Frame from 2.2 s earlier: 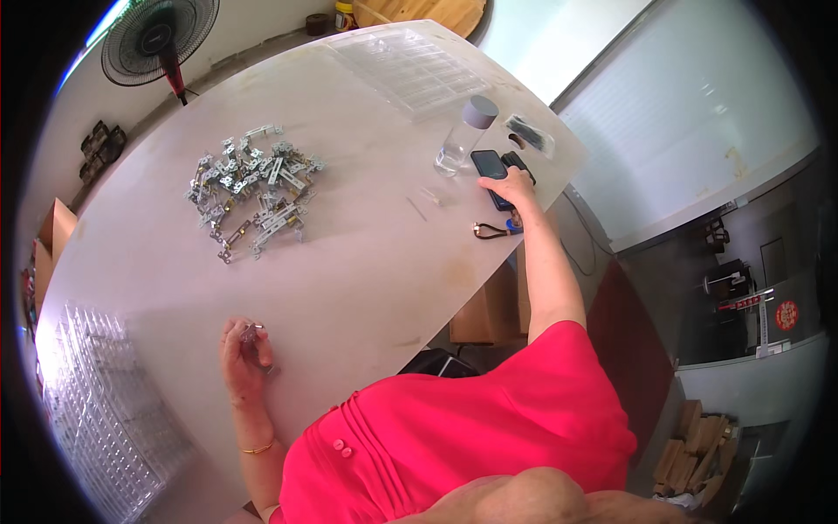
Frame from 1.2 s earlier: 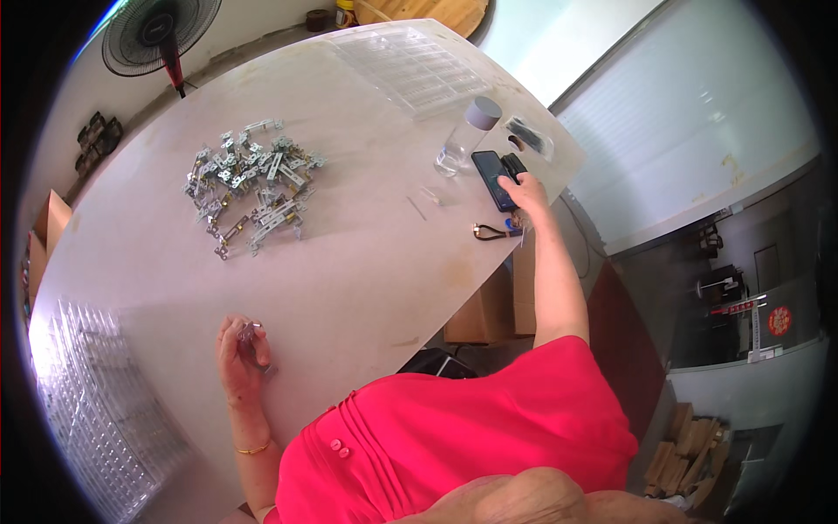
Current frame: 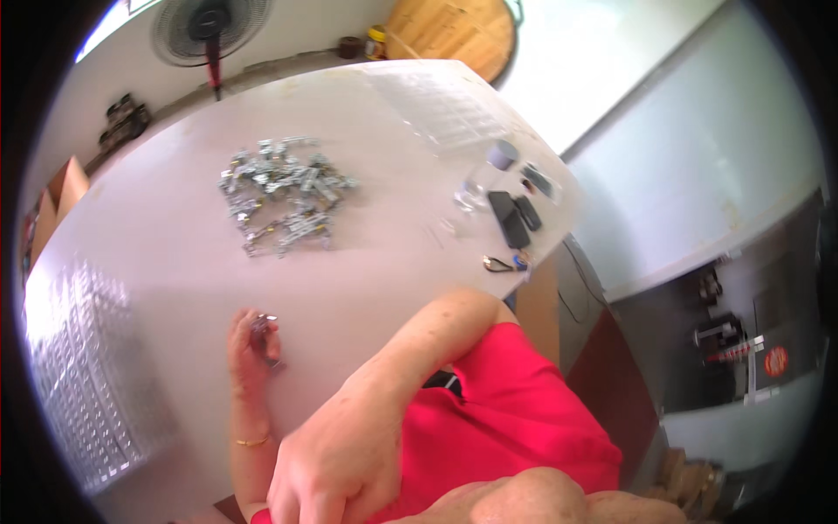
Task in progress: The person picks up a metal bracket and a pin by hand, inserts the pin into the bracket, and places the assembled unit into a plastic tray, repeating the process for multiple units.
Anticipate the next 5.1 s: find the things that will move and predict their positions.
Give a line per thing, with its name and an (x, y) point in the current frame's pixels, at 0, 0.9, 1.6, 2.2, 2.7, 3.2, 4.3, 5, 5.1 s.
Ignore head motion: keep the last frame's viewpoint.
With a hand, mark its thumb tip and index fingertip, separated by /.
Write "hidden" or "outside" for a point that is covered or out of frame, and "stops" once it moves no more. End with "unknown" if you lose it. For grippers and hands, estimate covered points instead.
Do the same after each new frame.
metal bracket with brass fitting: (266, 338) (272, 332) (283, 329) (279, 317) (271, 317) (269, 297) (254, 288) (244, 287) (246, 288)
thin metal pin: hidden hidden hidden (263, 272) (261, 275) (273, 252) (262, 287) (269, 273) (268, 268)
left hand: (249, 312)/(257, 321) (257, 297)/(268, 305) (268, 298)/(275, 304) (262, 301)/(261, 284) (255, 294)/(253, 283) (258, 302)/(273, 283) (271, 304)/(243, 275) (253, 300)/(247, 295) (253, 301)/(247, 298)
right hand: outside (268, 299)/(278, 310) (281, 303)/(283, 309) (265, 273)/(269, 281) (265, 277)/(262, 280) (277, 252)/(276, 256) (274, 291)/(270, 287) (276, 279)/(280, 279) (274, 273)/(276, 273)

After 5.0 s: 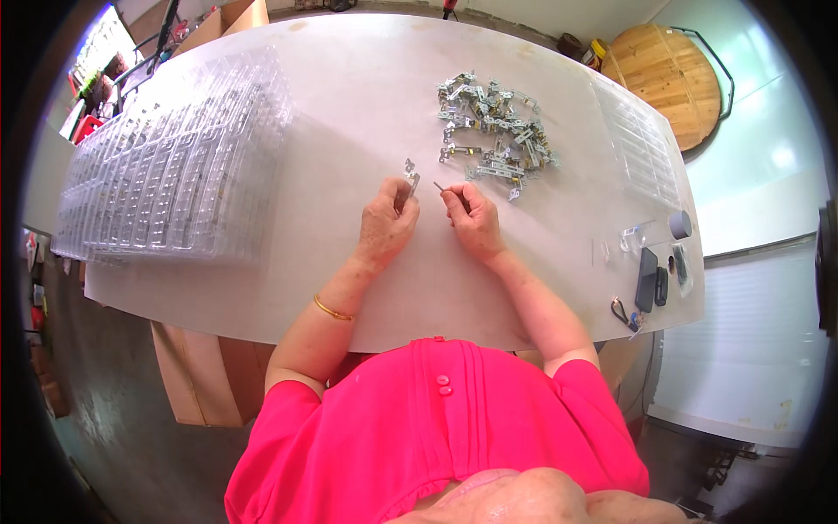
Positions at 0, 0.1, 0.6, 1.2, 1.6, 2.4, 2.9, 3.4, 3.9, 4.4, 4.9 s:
metal bracket with brass fitting: (410, 183) (412, 185) (402, 198) (405, 199) (410, 200) (333, 169) (116, 181) (132, 178) (126, 182) hidden hidden
left hand: (411, 200)/(408, 192) (411, 200)/(407, 194) (399, 201)/(396, 196) (381, 186)/(382, 180) (416, 206)/(403, 194) (328, 179)/(319, 169) (114, 184)/(113, 184) (128, 181)/(127, 185) (130, 188)/(129, 188) (130, 193)/(128, 196) (303, 194)/(301, 244)
right hand: (444, 196)/(445, 198) (445, 190)/(445, 192) (440, 191)/(440, 195) (449, 188)/(448, 194) (451, 190)/(452, 195) (454, 182)/(453, 189) (452, 186)/(452, 191) (450, 185)/(451, 192) (448, 185)/(450, 192) (451, 190)/(451, 195) (440, 191)/(439, 195)

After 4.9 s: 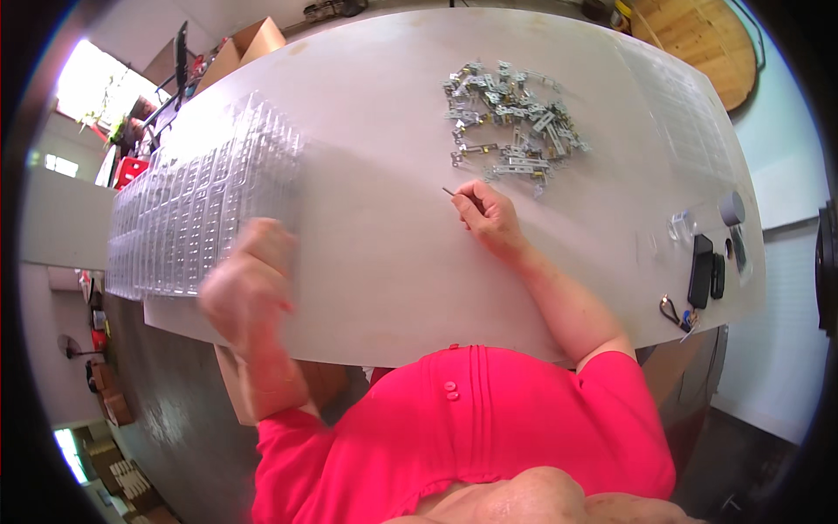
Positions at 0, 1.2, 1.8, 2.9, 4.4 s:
metal bracket with brass fitting: (475, 151) (475, 151) (479, 150) (425, 178) (429, 176)
thin metal pin: (449, 193) (446, 197) (447, 200) (452, 192) (458, 177)
left hand: (262, 271)/(281, 304) (271, 278)/(378, 328) (461, 149)/(450, 136) (419, 188)/(410, 183) (438, 180)/(424, 172)

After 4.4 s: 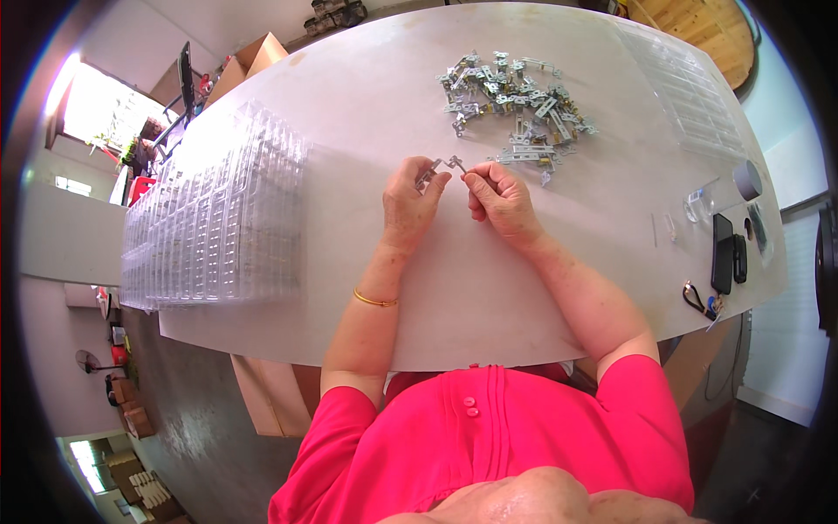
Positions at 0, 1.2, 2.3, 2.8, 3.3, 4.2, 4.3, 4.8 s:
metal bracket with brass fitting: (433, 170) (441, 178) (430, 171) (433, 173) (448, 177) (455, 184) stops
thin metal pin: (462, 169) (462, 168) (465, 170) (465, 172) (465, 164) (488, 161) (486, 163) (470, 180)
left hand: (443, 174)/(429, 167) (452, 182)/(443, 171) (440, 174)/(426, 167) (445, 177)/(431, 169) (455, 184)/(447, 174) (457, 193)/(451, 182) (457, 191)/(448, 180) (464, 196)/(456, 182)
right hand: (468, 177)/(467, 181) (470, 176)/(468, 173) (470, 179)/(471, 185) (469, 180)/(471, 187) (476, 176)/(464, 171) (486, 167)/(477, 170) (483, 172)/(477, 172) (478, 179)/(478, 179)

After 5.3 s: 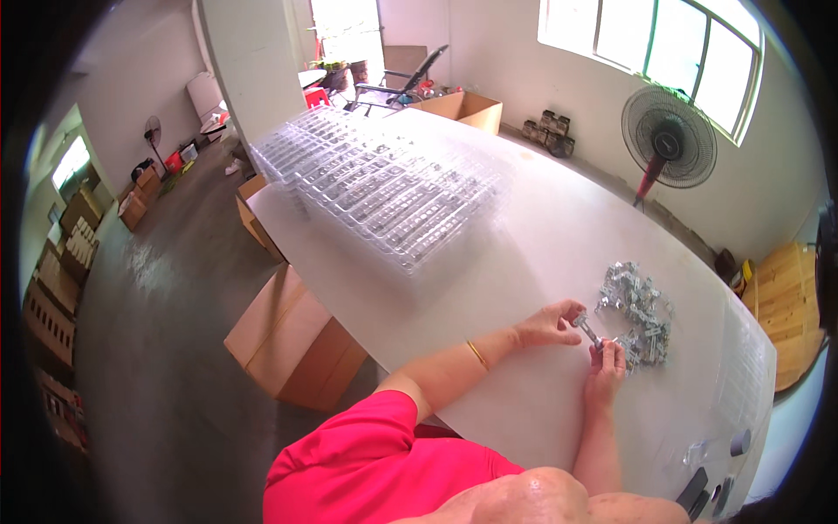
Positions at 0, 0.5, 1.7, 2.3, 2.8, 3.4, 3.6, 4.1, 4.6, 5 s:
metal bracket with brass fitting: (588, 331) (590, 327) (596, 318) (588, 319) (586, 321) (566, 312) (561, 316) (563, 335) (559, 333) (560, 340)
thin metal pin: hidden hidden hidden hidden hidden hidden (584, 328) (574, 341) stops
left hand: (576, 336)/(583, 310) (584, 326)/(591, 320) (591, 325)/(591, 325) (592, 319)/(591, 323) (594, 310)/(589, 321) (570, 300)/(567, 318) (565, 299)/(562, 322) (564, 325)/(556, 344) (560, 329)/(551, 334) (559, 342)/(549, 341)
right hand: (610, 343)/(606, 343) (611, 336)/(608, 336) (614, 322)/(612, 326) (600, 338)/(598, 344) (600, 345)/(597, 349) (586, 339)/(579, 341) (583, 335)/(577, 334) (573, 349)/(570, 350) (569, 352)/(573, 347) (569, 352)/(573, 344)

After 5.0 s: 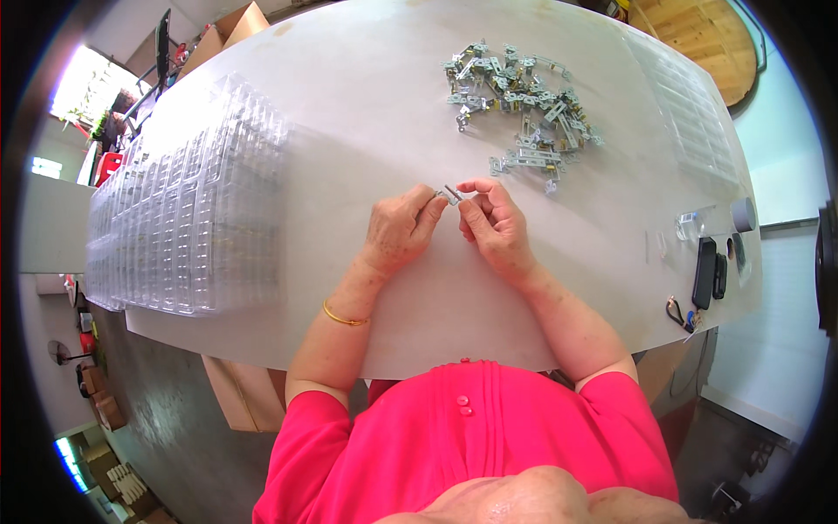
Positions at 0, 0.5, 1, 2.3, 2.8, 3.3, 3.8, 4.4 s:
metal bracket with brass fitting: (443, 196) (456, 208) (434, 193) (455, 209) (455, 201) (467, 192) (449, 175) (458, 182)
thin metal pin: (453, 194) (476, 184) (460, 188) (464, 191) (471, 184) (467, 181) (464, 179) (465, 190)
left hand: (442, 200)/(430, 207) (461, 212)/(447, 214) (426, 182)/(436, 206) (462, 216)/(451, 212) (463, 208)/(448, 197) (450, 206)/(450, 204) (448, 194)/(436, 179) (453, 203)/(447, 183)
right hand: (462, 206)/(461, 190) (474, 196)/(476, 195) (467, 199)/(467, 202) (470, 199)/(465, 194) (475, 191)/(470, 188) (491, 180)/(484, 175) (472, 193)/(467, 184) (472, 197)/(474, 195)

